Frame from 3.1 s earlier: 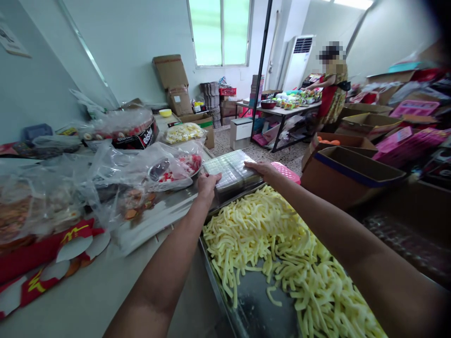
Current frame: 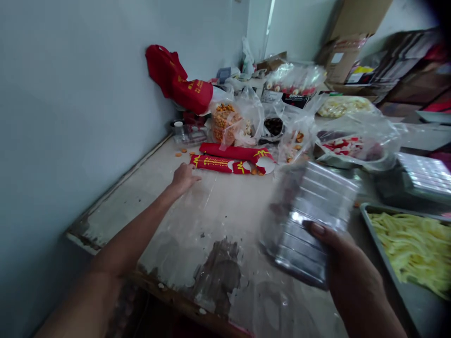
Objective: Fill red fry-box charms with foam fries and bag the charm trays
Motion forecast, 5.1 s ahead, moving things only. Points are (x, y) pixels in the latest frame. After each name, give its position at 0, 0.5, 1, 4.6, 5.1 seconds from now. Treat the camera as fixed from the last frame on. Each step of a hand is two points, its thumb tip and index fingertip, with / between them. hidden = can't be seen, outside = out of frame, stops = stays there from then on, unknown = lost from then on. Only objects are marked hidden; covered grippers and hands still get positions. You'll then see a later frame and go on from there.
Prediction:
stack of clear plastic trays: (310, 223) (271, 179) (308, 197) (370, 198) (370, 195)
single clear plastic tray: hidden hidden hidden (284, 187) (268, 198)
left hand: (202, 181)/(198, 172) (269, 166)/(256, 167) (231, 175)/(224, 174) (286, 167)/(275, 171) (263, 187)/(261, 175)

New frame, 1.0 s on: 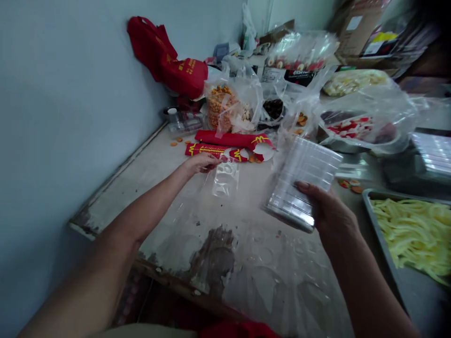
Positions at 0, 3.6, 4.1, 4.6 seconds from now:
stack of clear plastic trays: (303, 184) (372, 184) (373, 181) (344, 180)
single clear plastic tray: hidden (279, 174) (263, 186) (259, 193)
left hand: (226, 164)/(218, 163) (282, 153)/(270, 158) (258, 175)/(257, 163) (248, 194)/(256, 187)
right hand: (298, 184)/(301, 172) (361, 181)/(360, 173) (357, 176)/(357, 169) (327, 172)/(321, 168)

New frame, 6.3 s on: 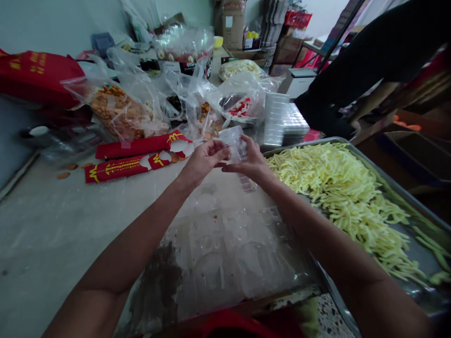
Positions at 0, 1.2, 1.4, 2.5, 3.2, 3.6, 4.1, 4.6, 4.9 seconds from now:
stack of clear plastic trays: (236, 150) (326, 140) (325, 153) (304, 148) (360, 168) (351, 153) (323, 120) (300, 114) (291, 111)
stack of clear plastic trays: (275, 120) (275, 120) (275, 120) (275, 120) (275, 120) (275, 120) (274, 114) (281, 114) (239, 120)
single clear plastic tray: hidden hidden hidden (261, 159) (261, 179) (256, 176) hidden hidden hidden
left hand: (231, 153)/(227, 151) (232, 147)/(224, 151) (227, 158)/(217, 152) (248, 133)/(239, 140) (257, 166)/(245, 158) (253, 162)/(247, 157) (287, 134)/(262, 115) (282, 125)/(274, 118) (237, 131)/(231, 127)
right hand: (222, 170)/(238, 134) (310, 139)/(308, 129) (322, 151)/(325, 139) (302, 145)/(298, 134) (357, 165)/(347, 156) (347, 145)/(342, 139) (320, 111)/(317, 109) unknown

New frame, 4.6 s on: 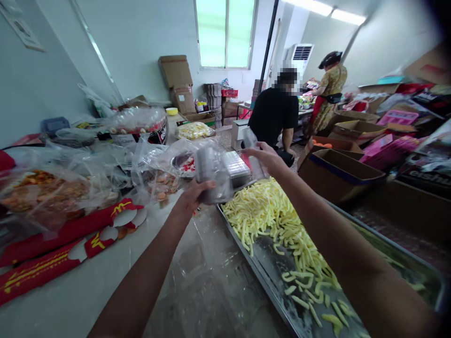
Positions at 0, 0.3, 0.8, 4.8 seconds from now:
stack of clear plastic trays: (236, 164) (231, 162) (228, 162) (232, 175)
stack of clear plastic trays: (214, 174) (174, 189) (182, 188) (223, 156)
left hand: (216, 184)/(212, 175) (173, 201)/(172, 194) (187, 203)/(185, 190) (236, 250)/(238, 240)

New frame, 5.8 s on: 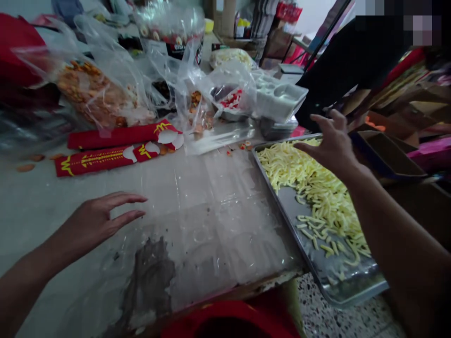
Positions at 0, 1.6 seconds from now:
left hand: (147, 213)/(151, 201) (244, 179)/(250, 164)

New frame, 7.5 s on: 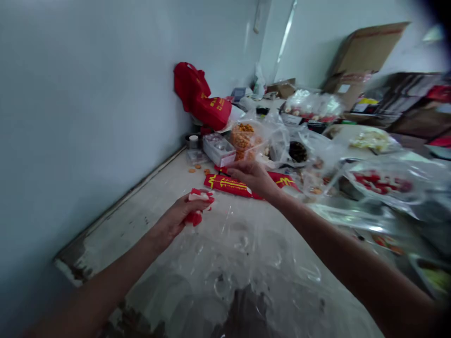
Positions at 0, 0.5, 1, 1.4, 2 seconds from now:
handful of red and white charms: (198, 204) (319, 229) (388, 251) (401, 257) (385, 246)
small red and white charm: hidden hidden (429, 264) (406, 256) outside
left hand: (212, 204)/(210, 196) (344, 244)/(331, 234) (419, 259)/(405, 250) (434, 267)/(418, 256) (424, 262)/(398, 244)
right hand: (229, 170)/(225, 169) (334, 216)/(325, 217) (437, 256)/(423, 255) (407, 257)/(398, 254) (415, 239)/(412, 242)

